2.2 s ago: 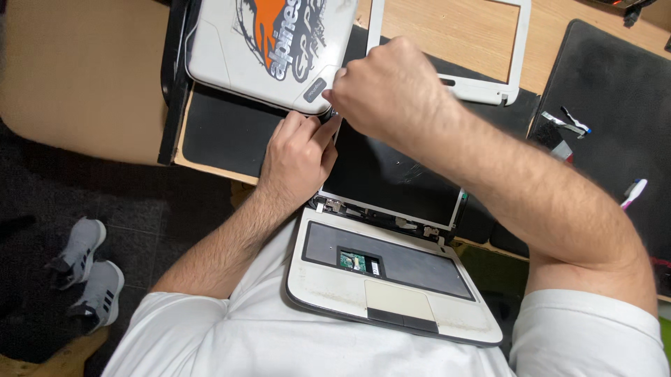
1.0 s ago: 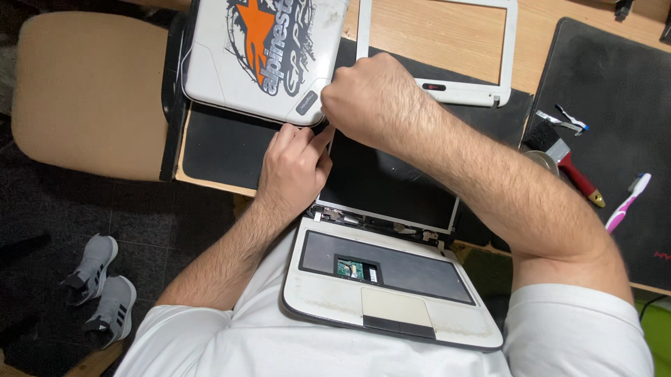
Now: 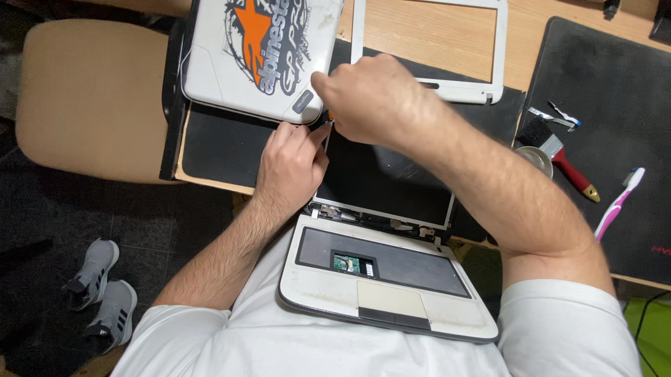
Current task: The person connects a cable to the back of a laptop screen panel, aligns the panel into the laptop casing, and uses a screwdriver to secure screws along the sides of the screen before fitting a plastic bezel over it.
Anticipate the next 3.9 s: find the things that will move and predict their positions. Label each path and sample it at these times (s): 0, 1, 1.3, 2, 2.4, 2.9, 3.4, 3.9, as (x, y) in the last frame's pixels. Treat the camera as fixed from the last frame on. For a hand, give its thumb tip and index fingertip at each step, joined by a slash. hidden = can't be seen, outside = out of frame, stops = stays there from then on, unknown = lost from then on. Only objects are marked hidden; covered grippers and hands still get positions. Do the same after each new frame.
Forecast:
orange and red screwdriver: (331, 113) (428, 137) (426, 140) (449, 146) (497, 206) (507, 215) (495, 216) (493, 214)
left hand: (317, 151)/(329, 124) (327, 148)/(330, 128) (329, 148)/(331, 125) (334, 151)/(334, 130) (412, 206)/(411, 196) (437, 226)/(442, 217) (435, 224)/(440, 218) (439, 219)/(440, 218)
right hand: (348, 101)/(341, 94) (420, 134)/(423, 129) (417, 136)/(423, 130) (445, 138)/(448, 136) (481, 204)/(503, 195) (491, 213)/(512, 203) (476, 215)/(505, 202) (472, 214)/(502, 202)

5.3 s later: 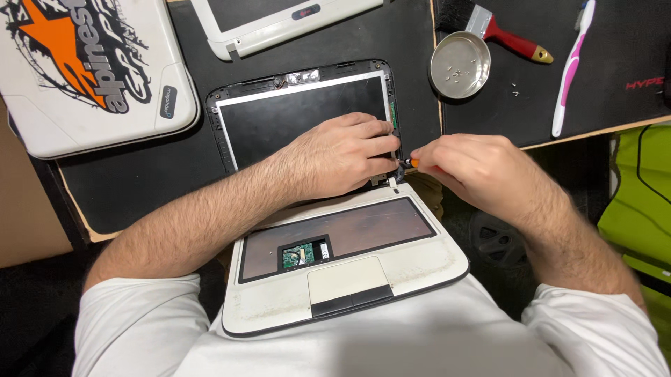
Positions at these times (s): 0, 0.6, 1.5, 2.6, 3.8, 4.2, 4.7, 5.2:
orange and red screwdriver: (421, 162) (422, 164) (417, 164) (412, 164) (449, 116) (426, 97) (420, 100) (420, 100)
white plastic screen bezel: (296, 4) (296, 4) (296, 4) (296, 4) (296, 4) outside outside (304, 104)
left hand: (380, 166)/(388, 163) (384, 165)/(388, 166) (381, 167)/(388, 167) (380, 167)/(387, 167) (379, 171)/(398, 162) (280, 41)/(274, 13) (242, 49)/(272, 30) (273, 189)/(246, 151)
right hand: (421, 167)/(419, 167) (429, 161)/(450, 167) (411, 171)/(460, 179) (410, 159)/(443, 169) (460, 129)/(461, 125) (426, 116)/(424, 114) (427, 124)/(431, 121) (407, 138)/(404, 111)

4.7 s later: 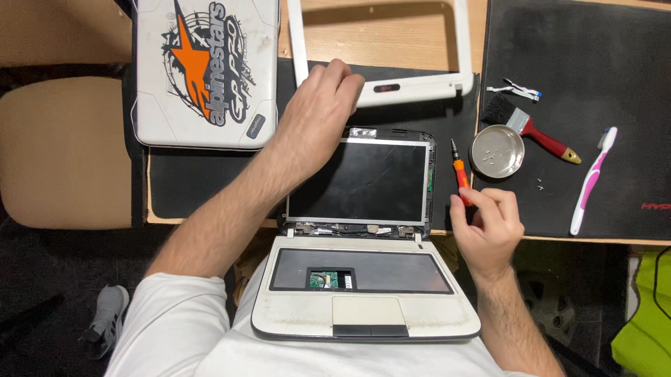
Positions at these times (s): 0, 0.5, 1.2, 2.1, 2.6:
white plastic screen bezel: (381, 44) (366, 149) (332, 179) (352, 175) (351, 177)
left hand: (326, 101)/(354, 92) (321, 213)/(309, 176) (273, 227)/(272, 213) (275, 227)/(266, 212) (275, 226)/(271, 199)
right hand: (459, 193)/(464, 191) (439, 200)/(440, 178) (416, 224)/(427, 197) (424, 233)/(447, 202) (423, 231)/(438, 177)

